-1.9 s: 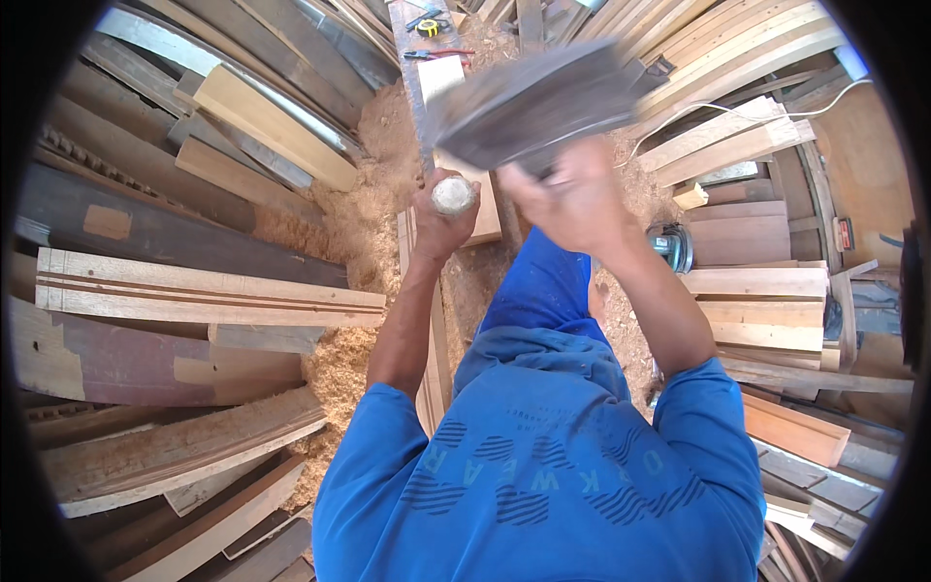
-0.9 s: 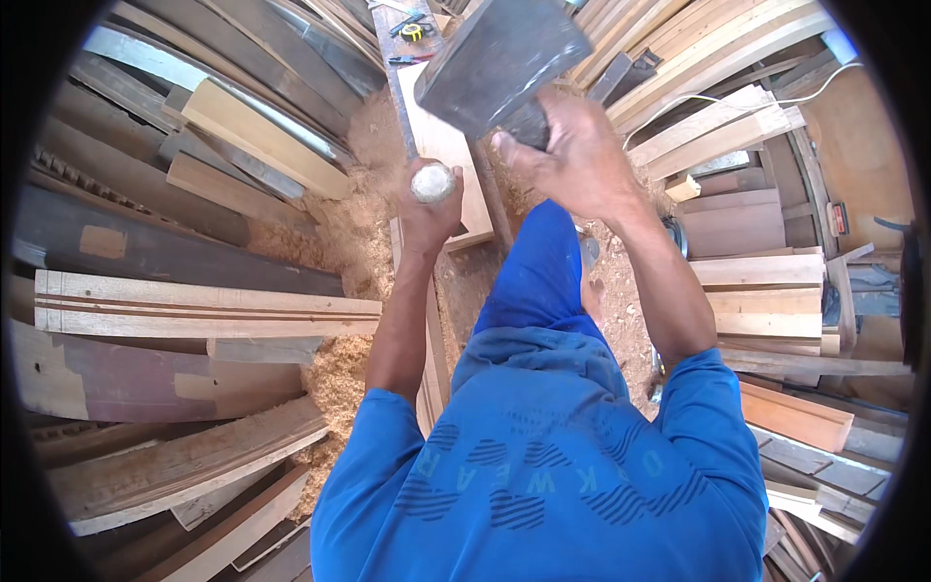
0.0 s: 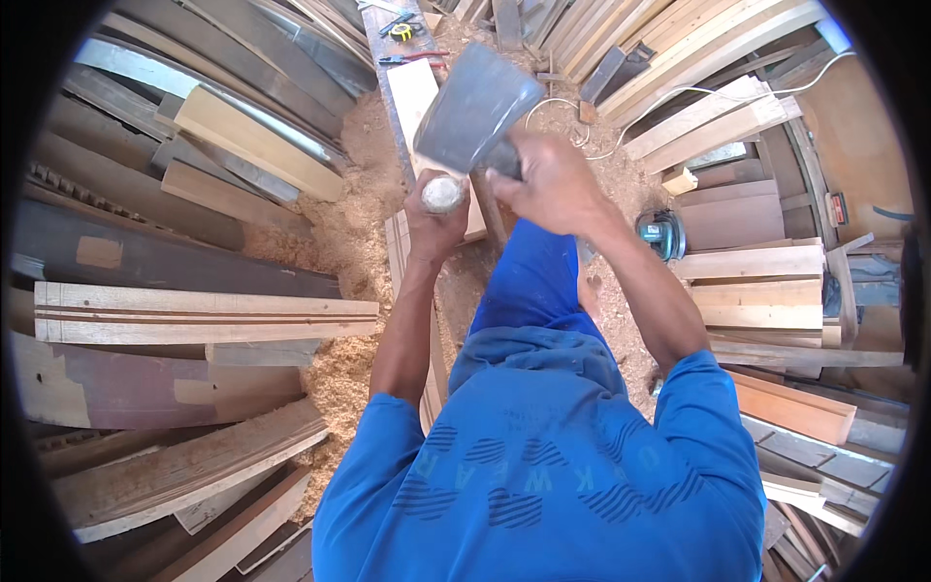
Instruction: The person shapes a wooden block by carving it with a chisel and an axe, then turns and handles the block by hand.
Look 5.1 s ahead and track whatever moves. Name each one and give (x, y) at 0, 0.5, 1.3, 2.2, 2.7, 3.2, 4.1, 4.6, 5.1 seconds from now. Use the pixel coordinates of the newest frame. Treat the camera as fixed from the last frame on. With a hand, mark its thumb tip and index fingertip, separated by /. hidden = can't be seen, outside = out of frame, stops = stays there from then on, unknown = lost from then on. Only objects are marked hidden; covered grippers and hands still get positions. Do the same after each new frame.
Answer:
steel axe with dark handle: (477, 116) (540, 75) (443, 173) (554, 82) (491, 107) (518, 92) (520, 140) (592, 143) (602, 133)
chisel with mushroomed handle: (442, 194) (421, 189) (435, 209) (434, 191) (432, 195) (434, 208) (431, 206) (446, 180) (450, 174)
left hand: (464, 184)/(453, 174) (447, 179)/(434, 181) (450, 185)/(440, 185) (456, 177)/(441, 180) (457, 184)/(443, 178) (456, 195)/(440, 193) (454, 194)/(441, 194) (473, 167)/(457, 168) (478, 162)/(464, 163)
right hand: (496, 173)/(497, 146) (511, 137)/(514, 113) (489, 185)/(489, 168) (523, 145)/(528, 120) (503, 177)/(504, 137) (489, 172)/(499, 145) (511, 198)/(520, 181) (544, 187)/(557, 191) (554, 176)/(565, 176)

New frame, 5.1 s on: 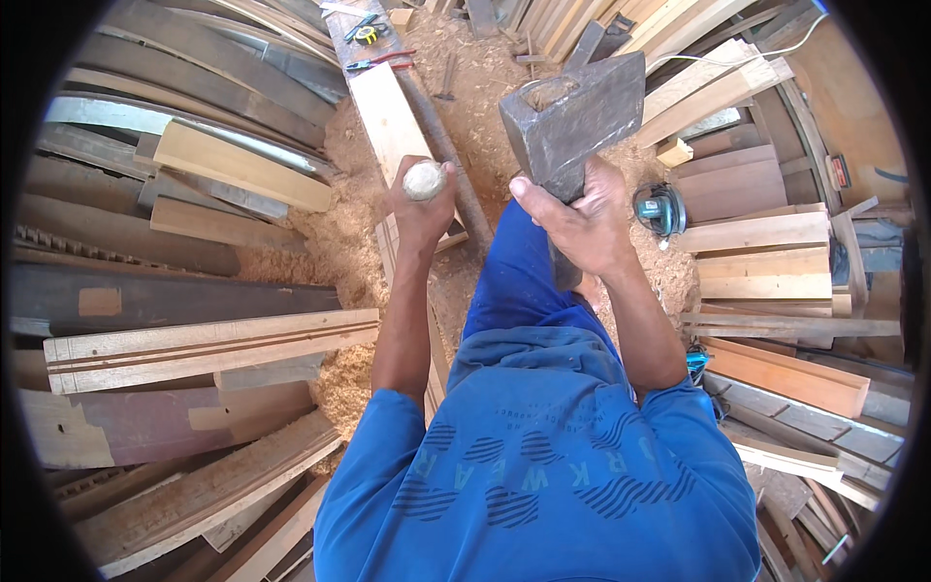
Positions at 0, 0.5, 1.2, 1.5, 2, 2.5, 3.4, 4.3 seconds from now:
steel axe with dark handle: (570, 128) (448, 138) (535, 174) (616, 186) (634, 195) (628, 196) (617, 193) (618, 192)
chisel with mushroomed handle: (423, 182) (433, 186) (552, 268) (592, 257) (603, 263) (599, 255) (596, 244) (598, 244)
pale cream wooden block: (397, 140) (397, 140) (397, 140) (397, 140) (438, 140) (422, 165) (438, 192) (429, 193)
left hand: (451, 166)/(436, 169) (462, 169)/(450, 158) (590, 271)/(586, 252) (406, 218)/(446, 177) (471, 211)/(499, 161) (442, 182)/(412, 144) (436, 219)/(420, 192) (511, 147)/(497, 154)
right hand: (520, 182)/(533, 180) (483, 182)/(490, 155) (534, 216)/(521, 211) (589, 212)/(586, 211) (604, 220)/(605, 223) (601, 221)/(604, 224) (599, 213)/(597, 218) (604, 210)/(599, 218)

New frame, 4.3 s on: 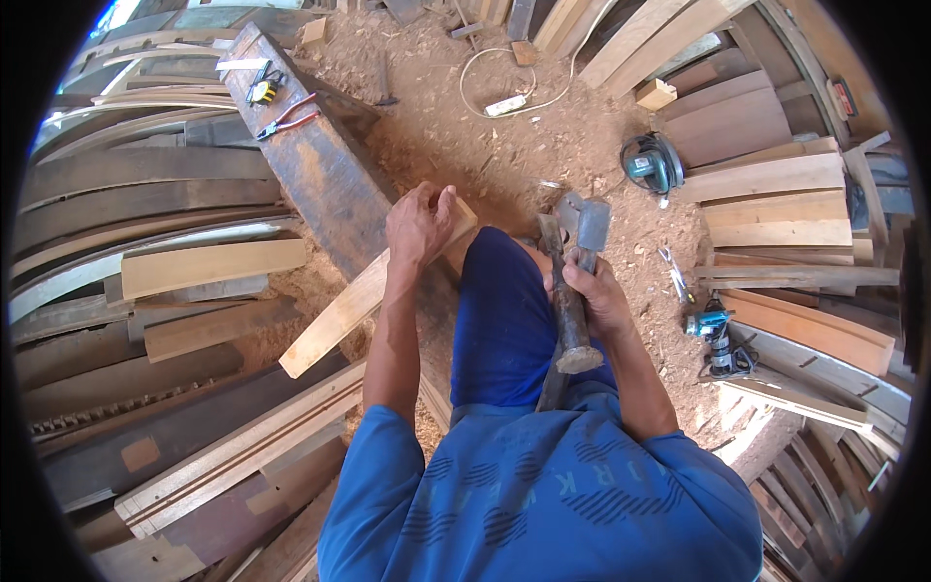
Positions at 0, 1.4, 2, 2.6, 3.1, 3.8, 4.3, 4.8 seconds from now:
steel axe with dark handle: (586, 230) (575, 261) (572, 253) (554, 254) (649, 294) (596, 222) (611, 240) (582, 232)
chisel with mushroomed handle: (569, 306) (550, 336) (550, 331) (539, 332) (599, 359) (625, 286) (662, 251) (637, 209)
pale cream wooden block: (371, 288) (385, 287) (396, 350) (349, 326) (352, 314) stops
left hand: (449, 190)/(437, 198) (388, 326)/(359, 310) (377, 361)/(375, 356) (320, 342)/(296, 349) (436, 325)/(402, 312) (435, 343)/(394, 333) (441, 346)/(424, 355) (530, 345)/(492, 348)
right hand: (569, 265)/(567, 264) (544, 305)/(548, 293) (544, 295)/(548, 287) (529, 296)/(534, 285) (600, 332)/(608, 298) (609, 255)/(615, 244) (638, 252)/(635, 235) (612, 235)/(602, 222)

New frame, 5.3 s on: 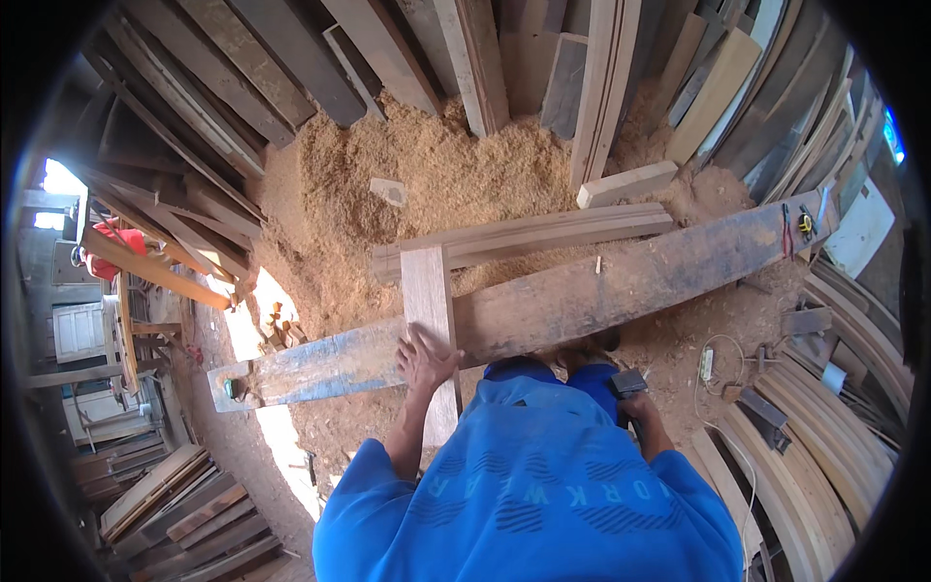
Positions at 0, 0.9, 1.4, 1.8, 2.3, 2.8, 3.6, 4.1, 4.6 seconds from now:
steel axe with dark handle: (628, 384) (617, 413) (634, 418) (682, 381) (718, 381) (752, 360) (707, 353) (707, 354) (725, 363)
chisel with mushroomed handle: (624, 448) (596, 455) (598, 441) (645, 383) (674, 373) (741, 266) (719, 241) (713, 236) (711, 231)
pinkish wooden block: (429, 335) (698, 286) (751, 269) (746, 266) (759, 249) stops
left hand: (460, 353)/(413, 321) (638, 314)/(667, 271) (701, 285)/(720, 245) (713, 283)/(729, 243) (666, 343)/(708, 356) (739, 295)/(752, 289) (728, 260)/(728, 247) (720, 255)/(722, 244) (717, 252)/(718, 241)
right hand: (618, 407)/(623, 399) (605, 431)/(611, 434) (616, 425)/(615, 431) (666, 374)/(663, 374) (707, 364)/(702, 364) (735, 328)/(726, 332) (678, 321)/(684, 325) (677, 319)/(688, 323) (702, 315)/(707, 320)

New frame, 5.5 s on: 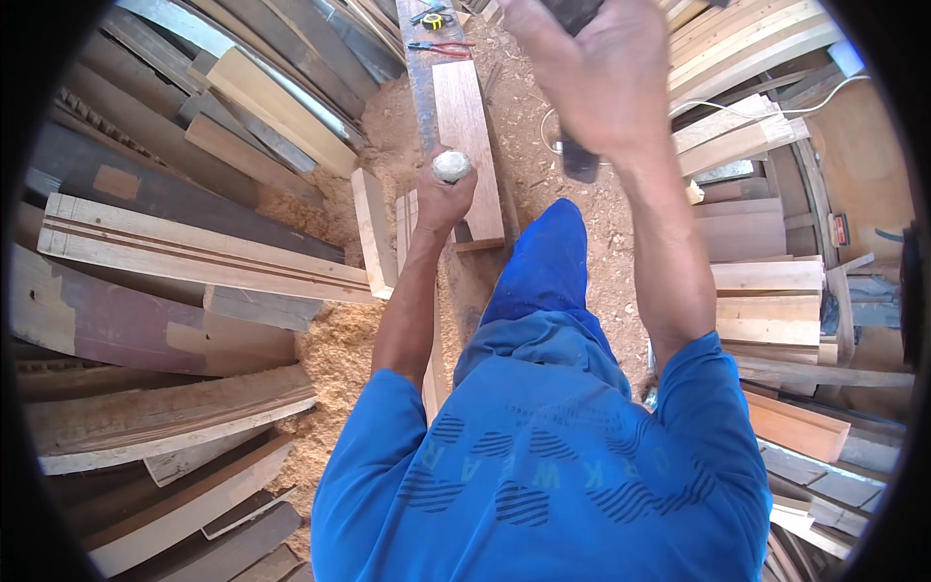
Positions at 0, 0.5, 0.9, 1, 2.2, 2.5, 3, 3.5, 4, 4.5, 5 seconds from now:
steel axe with dark handle: (573, 22) (536, 56) (663, 55) (664, 55) (484, 165) (550, 77) (599, 67) (470, 181) (566, 102) (609, 109) (606, 108)
chisel with mushroomed handle: (451, 167) (450, 191) (445, 183) (442, 184) (458, 205) (452, 173) (450, 179) (451, 178) (453, 177) (463, 177) (476, 178)
left hand: (469, 165)/(460, 166) (475, 183)/(462, 178) (468, 175)/(455, 176) (467, 177)/(454, 178) (481, 196)/(473, 178) (479, 168)/(465, 166) (474, 173)/(460, 173) (479, 200)/(473, 181) (478, 169)/(464, 166) (486, 171)/(472, 169) (495, 173)/(486, 156)
right hand: (488, 43)/(521, 50) (521, 134)/(525, 108) (563, 98)/(579, 98) (561, 99)/(578, 98) (517, 197)/(518, 179) (534, 141)/(541, 121) (557, 123)/(554, 93) (508, 210)/(507, 187) (538, 172)/(546, 149) (565, 176)/(567, 151) (551, 171)/(549, 141)

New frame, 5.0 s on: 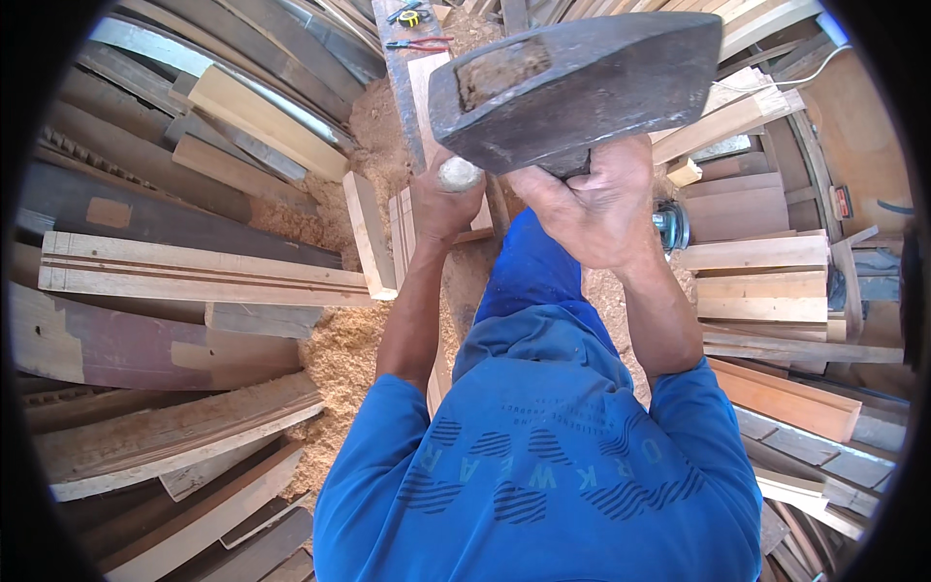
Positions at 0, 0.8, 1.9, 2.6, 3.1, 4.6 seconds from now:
steel axe with dark handle: (575, 95) (556, 62) (636, 78) (494, 120) (621, 70) (604, 70)
chisel with mushroomed handle: (458, 175) (443, 183) (469, 177) (464, 196) (456, 175) (458, 172)
left hand: (478, 168)/(468, 152) (470, 174)/(455, 172) (489, 168)/(473, 165) (484, 190)/(473, 178) (479, 164)/(466, 163) (487, 162)/(471, 162)
right hand: (520, 169)/(515, 137) (522, 134)/(531, 115) (561, 137)/(562, 116) (516, 173)/(526, 154) (568, 132)/(565, 102) (555, 131)/(558, 117)

